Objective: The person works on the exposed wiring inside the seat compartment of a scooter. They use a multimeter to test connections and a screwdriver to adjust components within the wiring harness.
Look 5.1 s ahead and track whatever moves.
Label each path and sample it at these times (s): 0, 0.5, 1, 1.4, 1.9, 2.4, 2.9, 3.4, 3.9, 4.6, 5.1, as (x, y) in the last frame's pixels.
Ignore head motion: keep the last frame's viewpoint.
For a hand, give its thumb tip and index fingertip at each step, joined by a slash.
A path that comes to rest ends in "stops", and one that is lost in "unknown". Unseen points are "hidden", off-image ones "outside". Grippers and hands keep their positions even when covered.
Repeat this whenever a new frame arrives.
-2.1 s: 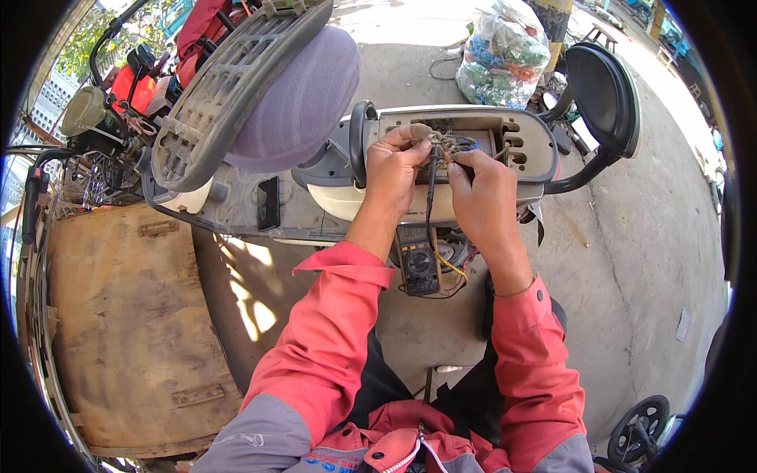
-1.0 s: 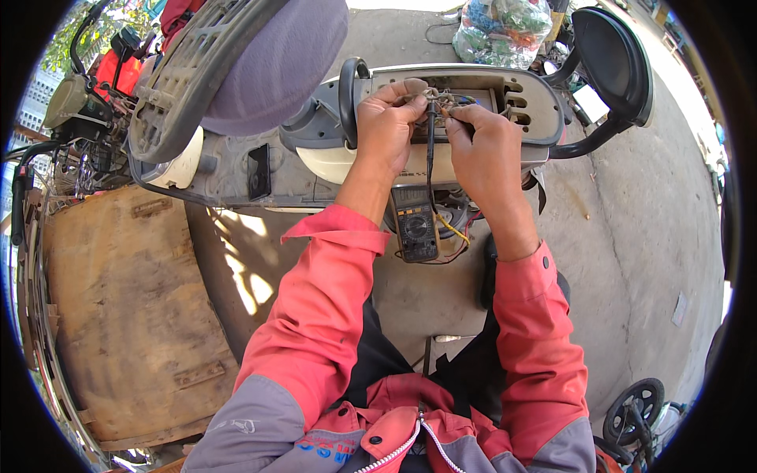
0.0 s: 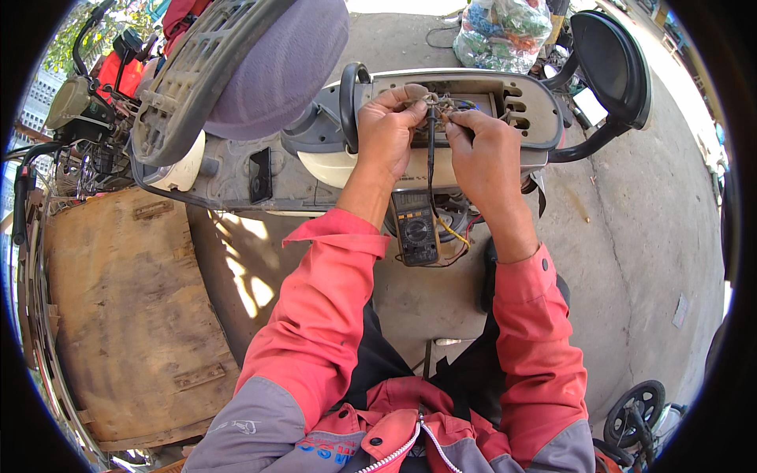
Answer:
orange test probe with red lead: (450, 119) (450, 121) (450, 123) (451, 124) (471, 123) (490, 121) (492, 122) (492, 123) (490, 124) (486, 124) (476, 138)
black test probe with yellow lead: (432, 129) (432, 134) (432, 132) (429, 129) (430, 125) (438, 125) (449, 134) stops
left hand: (422, 104)/(423, 91) (431, 109)/(431, 94) (430, 111)/(432, 96) (423, 106)/(423, 94) (418, 103)/(419, 91) (426, 102)/(427, 89) (421, 100)/(426, 86) (419, 103)/(421, 89) (409, 105)/(410, 91) (397, 111)/(399, 98) (430, 116)/(435, 91)
right hand: (454, 122)/(453, 117) (457, 125)/(458, 119) (457, 127)/(457, 121) (454, 127)/(456, 119) (477, 129)/(477, 124) (495, 125)/(495, 121) (495, 127)/(495, 124) (495, 129)/(495, 124) (494, 129)/(494, 125) (490, 131)/(490, 125) (449, 143)/(464, 144)

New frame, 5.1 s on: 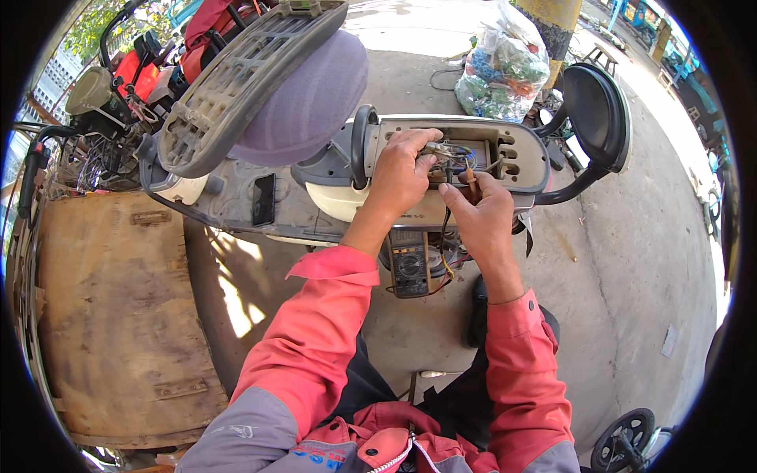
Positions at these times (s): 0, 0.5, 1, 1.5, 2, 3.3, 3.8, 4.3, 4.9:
orange test probe with red lead: (471, 181) (474, 182) (493, 182) (457, 181) (468, 130) (473, 134) (472, 137) stops
black test probe with yellow lead: (448, 179) (455, 179) (471, 181) (430, 178) (412, 151) (444, 163) (447, 163) (447, 164) (446, 172)
left hand: (430, 159)/(437, 136) (432, 157)/(440, 143) (431, 153)/(431, 131) (438, 167)/(440, 175) (413, 158)/(416, 172) (438, 167)/(431, 180) (439, 168)/(432, 181) (437, 165)/(431, 179) (438, 165)/(433, 187)
right hand: (446, 185)/(459, 186) (456, 187)/(453, 190) (469, 187)/(467, 186) (433, 182)/(430, 182) (456, 151)/(467, 141) (470, 166)/(458, 149) (471, 168)/(460, 154) (468, 168)/(456, 155) (465, 167)/(451, 154)

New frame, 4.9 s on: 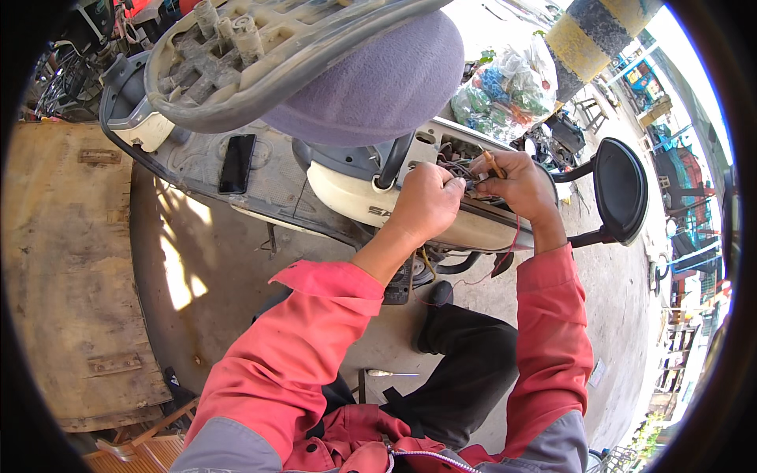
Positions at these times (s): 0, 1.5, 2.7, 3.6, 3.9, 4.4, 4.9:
orange test probe with red lead: (493, 164) (486, 165) (497, 147) stops
black test probe with yellow lead: (464, 189) (465, 181) (432, 155) (453, 135) (467, 137) stops
left hand: (462, 182)/(449, 201) (465, 182)/(454, 190) (446, 177)/(426, 159) (434, 164)/(432, 149) (452, 185)/(453, 177) (460, 193)/(466, 182) (462, 188)/(478, 161)
right hand: (480, 189)/(471, 172) (481, 190)/(472, 180) (479, 163)/(480, 144) (484, 160)/(486, 149) stops

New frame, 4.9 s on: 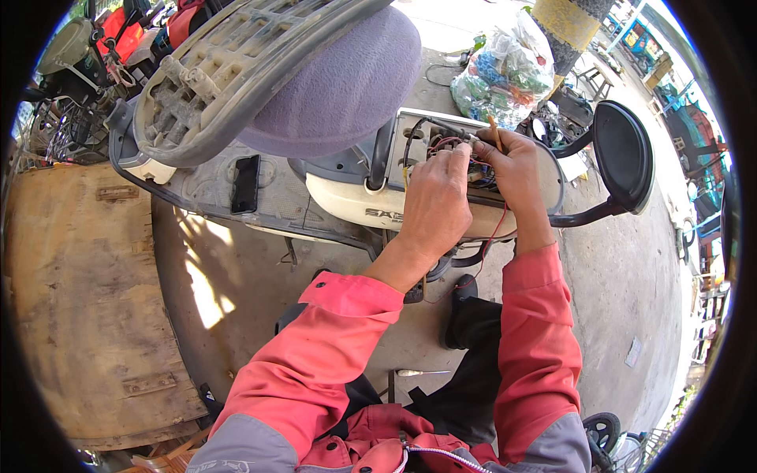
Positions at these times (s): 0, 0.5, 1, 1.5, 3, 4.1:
wiring harness with white connectors: (466, 151) (460, 151) (460, 156) (461, 157) (456, 159) (452, 158)
left hand: (457, 179)/(469, 149) (465, 191)/(471, 183) (468, 208)/(475, 196) (469, 211)/(476, 199) (461, 212)/(467, 201) (457, 220)/(464, 207)

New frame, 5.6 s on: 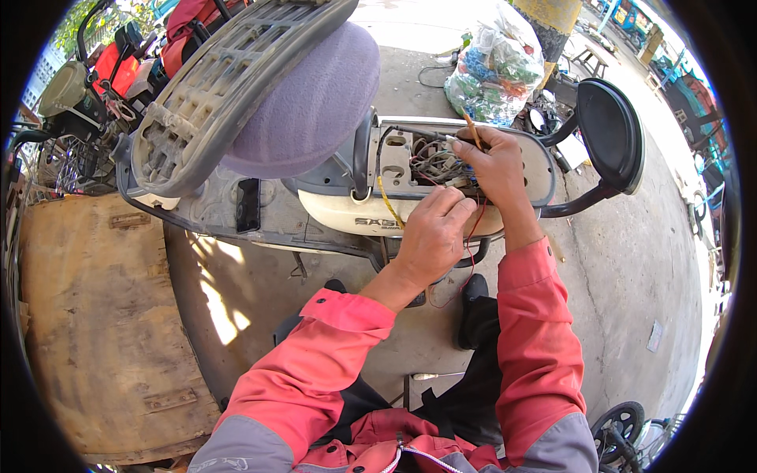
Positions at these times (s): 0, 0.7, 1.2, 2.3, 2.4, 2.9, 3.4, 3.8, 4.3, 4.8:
orange test probe with red lead: (474, 132) (480, 131) (495, 128) (476, 145) (475, 144) (473, 143) (482, 140) (461, 171) (449, 170) (490, 132)
left hand: (463, 215)/(472, 205) (481, 207)/(487, 198) (475, 210)/(483, 201) (460, 222)/(474, 210) (460, 223)/(474, 210) (457, 229)/(471, 212) (457, 232)/(471, 215) (460, 235)/(469, 219) (463, 236)/(469, 226) (451, 225)/(455, 211)
right hand: (456, 143)/(461, 136) (461, 143)/(466, 137) (477, 138)/(476, 134) (463, 163)/(472, 139) (460, 164)/(469, 140) (459, 156)/(471, 142) (459, 159)/(474, 141) (452, 192)/(466, 187) (453, 192)/(463, 185) (469, 154)/(474, 153)

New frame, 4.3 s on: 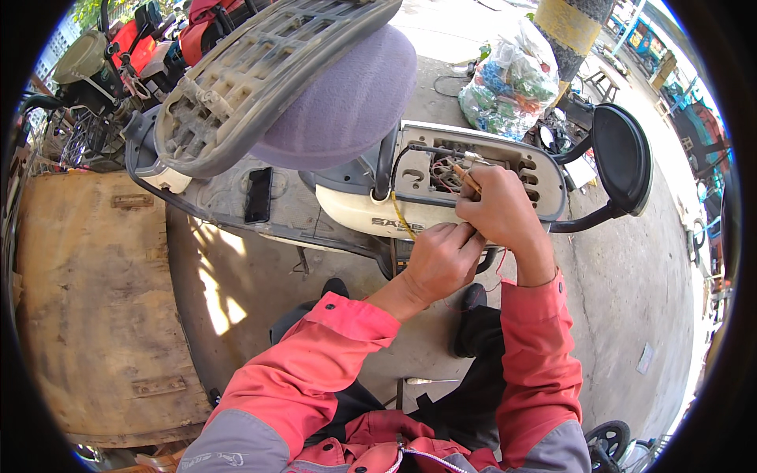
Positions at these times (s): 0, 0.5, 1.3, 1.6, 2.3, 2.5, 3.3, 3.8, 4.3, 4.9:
orange test probe with red lead: (466, 179) (509, 146) (529, 150) (527, 159) (517, 195) (512, 207) (511, 208) (506, 208) (481, 207) (437, 226)
wiring harness with white connectors: (450, 170) (450, 170) (450, 170) (450, 170) (484, 176) (485, 179) (487, 176) (495, 176) (500, 176) (506, 178)
left hand: (475, 244)/(482, 234) (464, 231)/(469, 218) (439, 186)/(444, 169) (446, 187)/(450, 170) (452, 191)/(453, 183) (448, 200)/(450, 195) (449, 187)/(453, 172) (457, 188)/(455, 176) (438, 169)/(436, 169) (420, 164)/(424, 175)
right hand: (468, 200)/(478, 194) (487, 164)/(492, 164) (502, 167)/(508, 164) (499, 179)/(510, 178) (486, 218)/(508, 218) (480, 231)/(505, 228) (478, 232)/(506, 231) (473, 230)/(499, 230) (470, 218)/(479, 191) (445, 236)/(455, 230)

